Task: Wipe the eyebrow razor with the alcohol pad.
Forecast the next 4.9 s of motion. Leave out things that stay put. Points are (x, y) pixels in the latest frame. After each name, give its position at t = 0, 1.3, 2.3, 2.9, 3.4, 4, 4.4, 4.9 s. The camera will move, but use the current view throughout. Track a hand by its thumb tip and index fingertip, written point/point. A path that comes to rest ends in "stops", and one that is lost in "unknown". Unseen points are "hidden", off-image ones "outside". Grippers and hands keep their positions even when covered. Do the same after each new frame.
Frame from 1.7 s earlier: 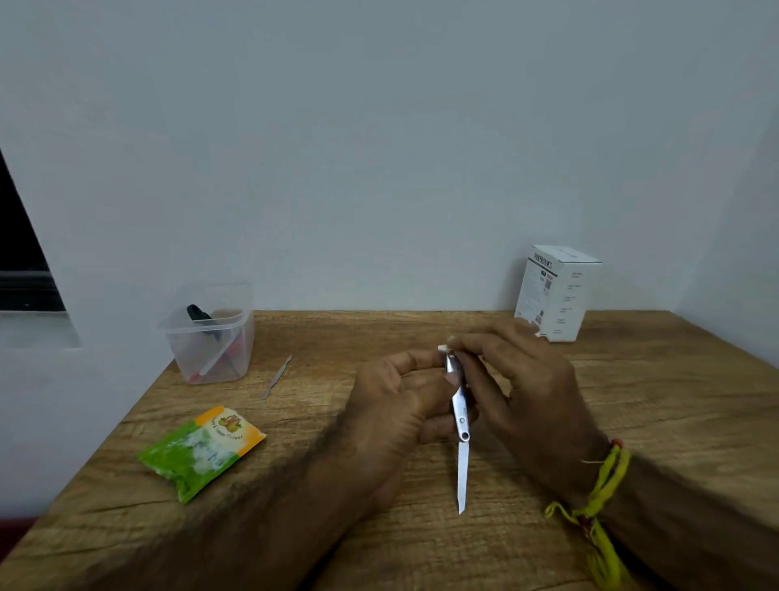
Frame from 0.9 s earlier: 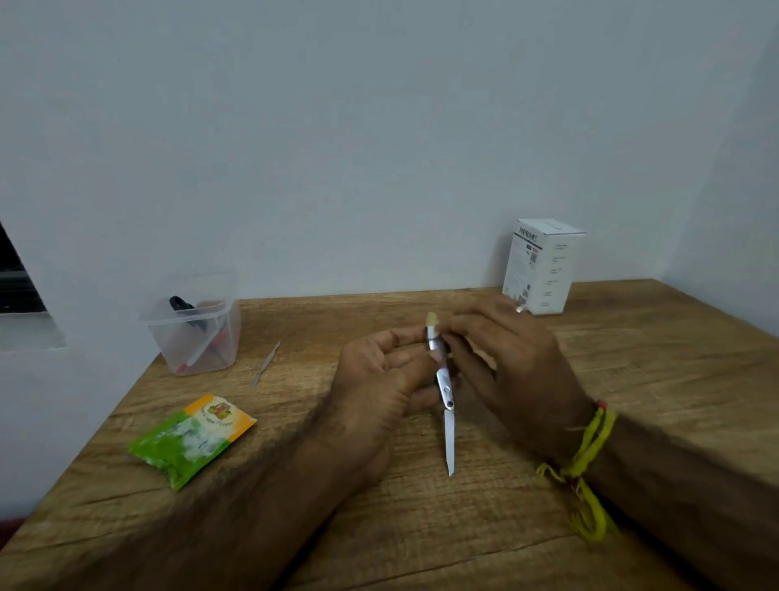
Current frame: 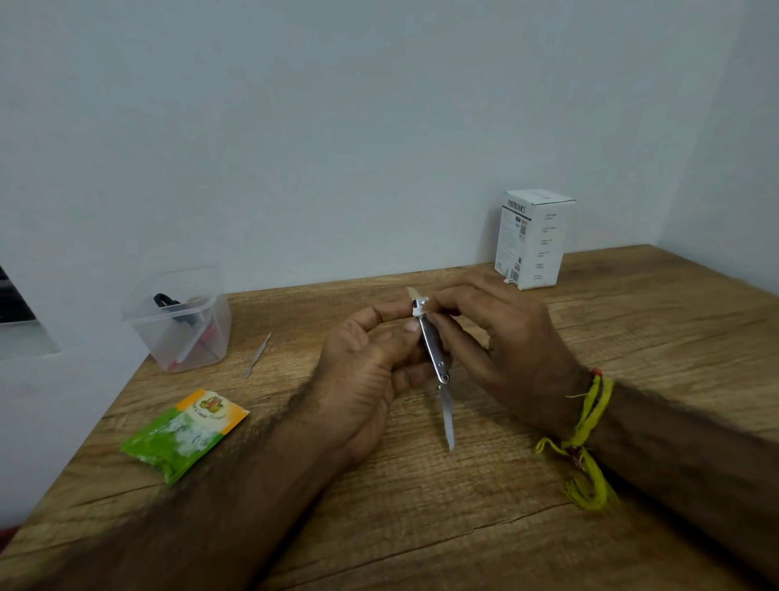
silver nail clipper with yellow lever: (432, 351) (424, 350) (411, 346) (404, 346) stops
small white alcohol pad: (419, 311) (415, 330) (405, 344) (403, 365) (405, 367) (389, 386) (403, 376) (406, 392)
left hand: (423, 327)/(424, 309) (409, 316)/(409, 309) (400, 320)/(398, 307) (395, 318)/(394, 306) (396, 321)/(393, 308) (392, 330)/(387, 312) stops
right hand: (436, 315)/(431, 305) (427, 334)/(422, 325) (421, 352)/(413, 344) (421, 362)/(413, 357) (421, 368)/(416, 364) (406, 390)/(405, 388) (416, 377)/(413, 371) (416, 390)/(416, 390)

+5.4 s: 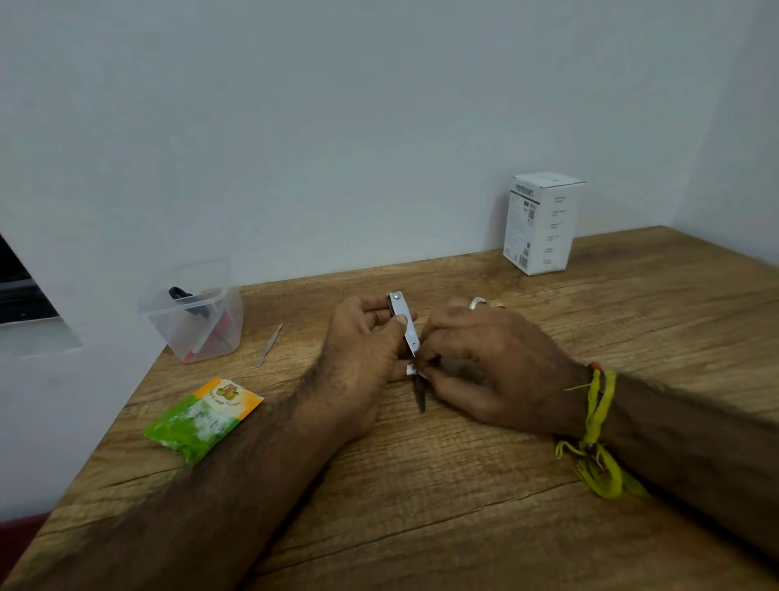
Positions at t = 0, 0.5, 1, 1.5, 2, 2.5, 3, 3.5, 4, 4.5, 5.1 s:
silver nail clipper with yellow lever: (409, 335) (412, 336) (411, 334) (412, 334) (411, 335) (411, 334) (405, 312) (405, 309) (428, 303) (408, 316) (422, 320)
small white alcohol pad: (411, 369) (416, 376) (412, 399) (413, 390) (411, 368) (418, 368) (433, 314) (449, 299) (460, 296) (462, 277) (454, 287)
left hand: (401, 318)/(397, 301) (402, 319)/(399, 302) (403, 320)/(400, 302) (403, 321)/(400, 305) (404, 323)/(400, 303) (405, 317)/(397, 300) (399, 296)/(372, 273) (414, 300)/(391, 269) (443, 316)/(440, 278) (415, 307)/(387, 282) (421, 306)/(416, 290)
right hand: (426, 376)/(427, 375) (430, 381)/(430, 383) (425, 404)/(428, 403) (427, 400)/(431, 401) (425, 373)/(431, 376) (427, 372)/(433, 373) (439, 314)/(435, 320) (450, 298)/(445, 307) (459, 294)/(454, 301) (466, 271)/(454, 279) (459, 280)/(449, 288)

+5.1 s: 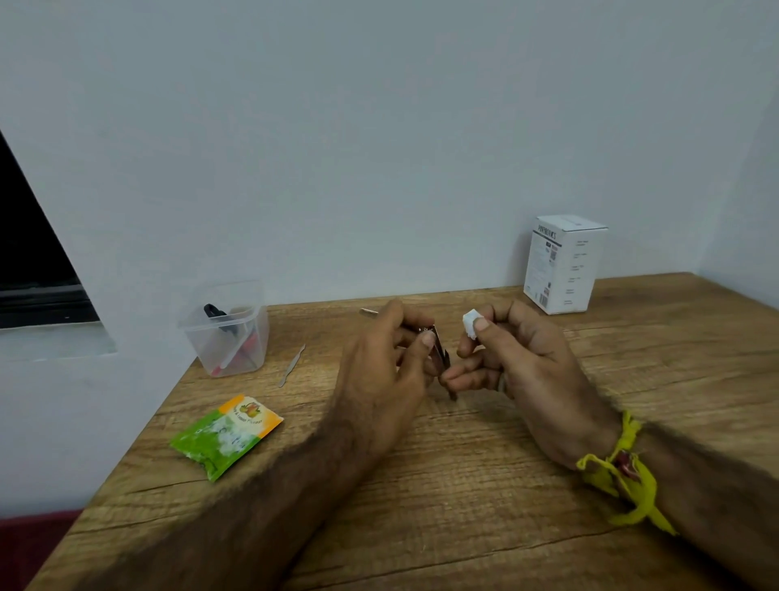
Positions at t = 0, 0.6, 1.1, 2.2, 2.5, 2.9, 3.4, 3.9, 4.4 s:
silver nail clipper with yellow lever: (439, 353) (437, 354) (438, 351) (432, 352) (433, 361) (445, 361) (457, 360) (453, 353) (452, 354)
small white alcohol pad: (472, 323) (477, 322) (475, 330) (449, 352) (454, 350) (466, 335) (478, 329) (477, 323) (471, 330)
left hand: (439, 339)/(436, 323) (454, 362)/(434, 315) (456, 367)/(386, 262) (426, 334)/(426, 324) (421, 341)/(432, 309) (428, 350)/(447, 329) (441, 373)/(451, 333) (445, 370)/(448, 335) (442, 362)/(438, 321)
right hand: (478, 317)/(468, 323) (479, 321)/(468, 325) (478, 330)/(473, 332) (447, 350)/(442, 355) (452, 352)/(449, 356) (462, 341)/(458, 348) (475, 331)/(469, 340) (477, 322)/(470, 330) (470, 330)/(467, 332)

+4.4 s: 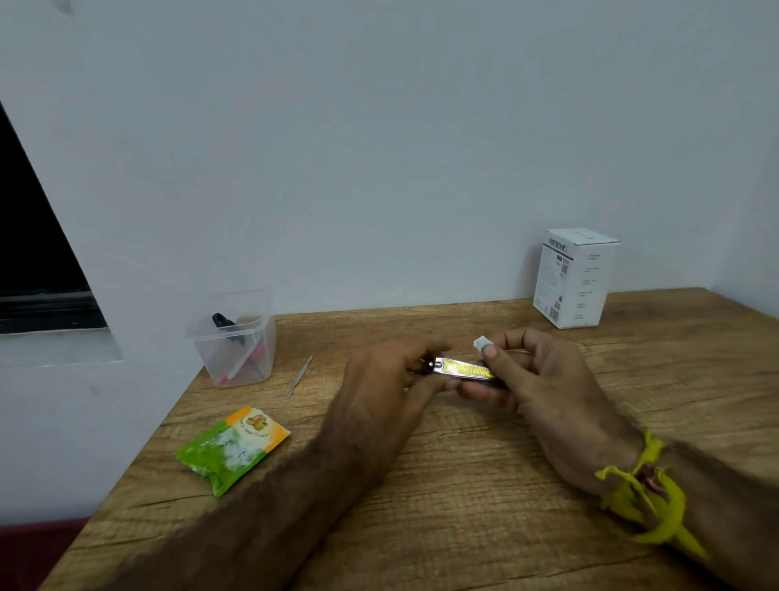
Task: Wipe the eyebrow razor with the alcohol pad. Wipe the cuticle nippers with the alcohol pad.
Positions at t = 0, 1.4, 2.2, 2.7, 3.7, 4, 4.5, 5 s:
silver nail clipper with yellow lever: (463, 369) (404, 330) (229, 271) (260, 350) stops
small white alcohol pad: (482, 345) (431, 312) (385, 322) (395, 318) stops
thin metal manicure tool: (299, 377) (299, 377) (299, 377) (299, 377) hidden hidden (333, 372) (340, 370)
left hand: (452, 377)/(449, 335) (409, 334)/(397, 322) (240, 282)/(212, 247) (246, 275)/(215, 256) (313, 363)/(313, 349) (323, 360)/(328, 351) (311, 370)/(307, 358) (322, 373)/(325, 350)
right hand: (481, 345)/(478, 346) (433, 310)/(432, 318) (389, 319)/(395, 328) (395, 314)/(401, 323) stops

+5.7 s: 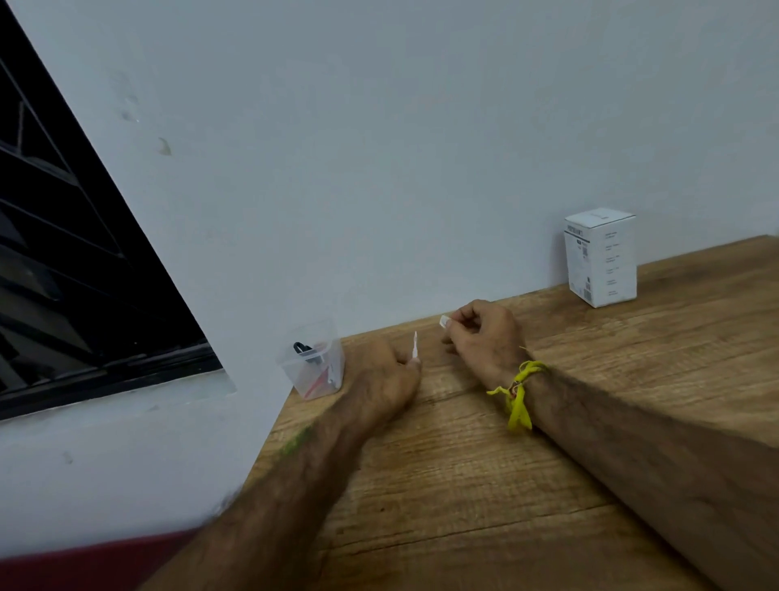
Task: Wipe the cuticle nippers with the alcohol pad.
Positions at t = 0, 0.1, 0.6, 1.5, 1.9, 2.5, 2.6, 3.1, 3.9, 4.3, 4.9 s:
small white alcohol pad: (444, 322) (444, 323) (435, 331) (428, 347) (427, 346) (423, 343) (421, 346) (421, 347) (427, 336) (422, 341) (426, 348)
thin metal manicure tool: (415, 353) (417, 357) (408, 353) (410, 359) (410, 357) (426, 351) (424, 352) (427, 359) (436, 362) stops
left hand: (414, 354)/(417, 372) (415, 352)/(425, 371) (419, 343)/(418, 336) (421, 344)/(419, 347) (421, 345)/(419, 342) (434, 359)/(427, 348) (433, 364)/(427, 351) (436, 380)/(432, 362) (445, 379)/(440, 363) (441, 378)/(436, 362) (440, 379)/(433, 358)
right hand: (441, 320)/(447, 325) (444, 322)/(449, 327) (438, 332)/(433, 334) (432, 346)/(432, 349) (428, 348)/(427, 346) (430, 347)/(429, 346) (430, 349)/(428, 349) (429, 349)/(429, 345) (436, 338)/(432, 338) (430, 345)/(431, 347) (437, 353)/(433, 352)

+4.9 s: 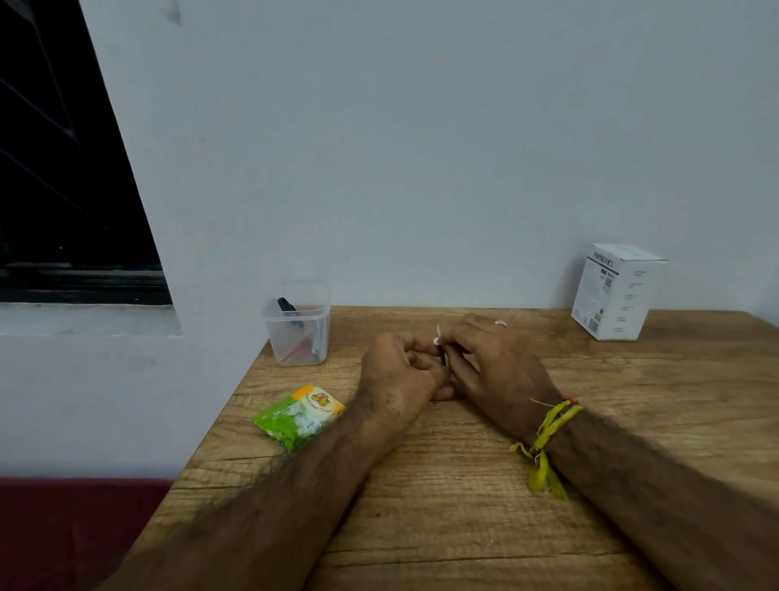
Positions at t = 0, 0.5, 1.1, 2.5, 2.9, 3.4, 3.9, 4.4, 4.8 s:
small white alcohol pad: (437, 340) (433, 338) (433, 348) (427, 373) (425, 379) (429, 383) (429, 385) (451, 338) (444, 341)
thin metal manicure tool: (443, 356) (440, 351) (438, 354) (426, 352) (423, 352) (423, 353) (420, 354) (431, 352) (440, 360)
left hand: (445, 376)/(444, 352) (443, 377)/(440, 332) (448, 374)/(439, 338) (422, 332)/(418, 339) (420, 331)/(418, 338) (417, 331)/(415, 338) (411, 329)/(411, 336) (429, 334)/(433, 333) (442, 347)/(459, 337)
right hand: (448, 347)/(442, 345) (445, 349)/(435, 342) (444, 352)/(437, 352) (440, 376)/(429, 370) (444, 379)/(435, 380) (444, 388)/(439, 390) (443, 391)/(438, 395) (452, 338)/(450, 338) (448, 345)/(440, 339)

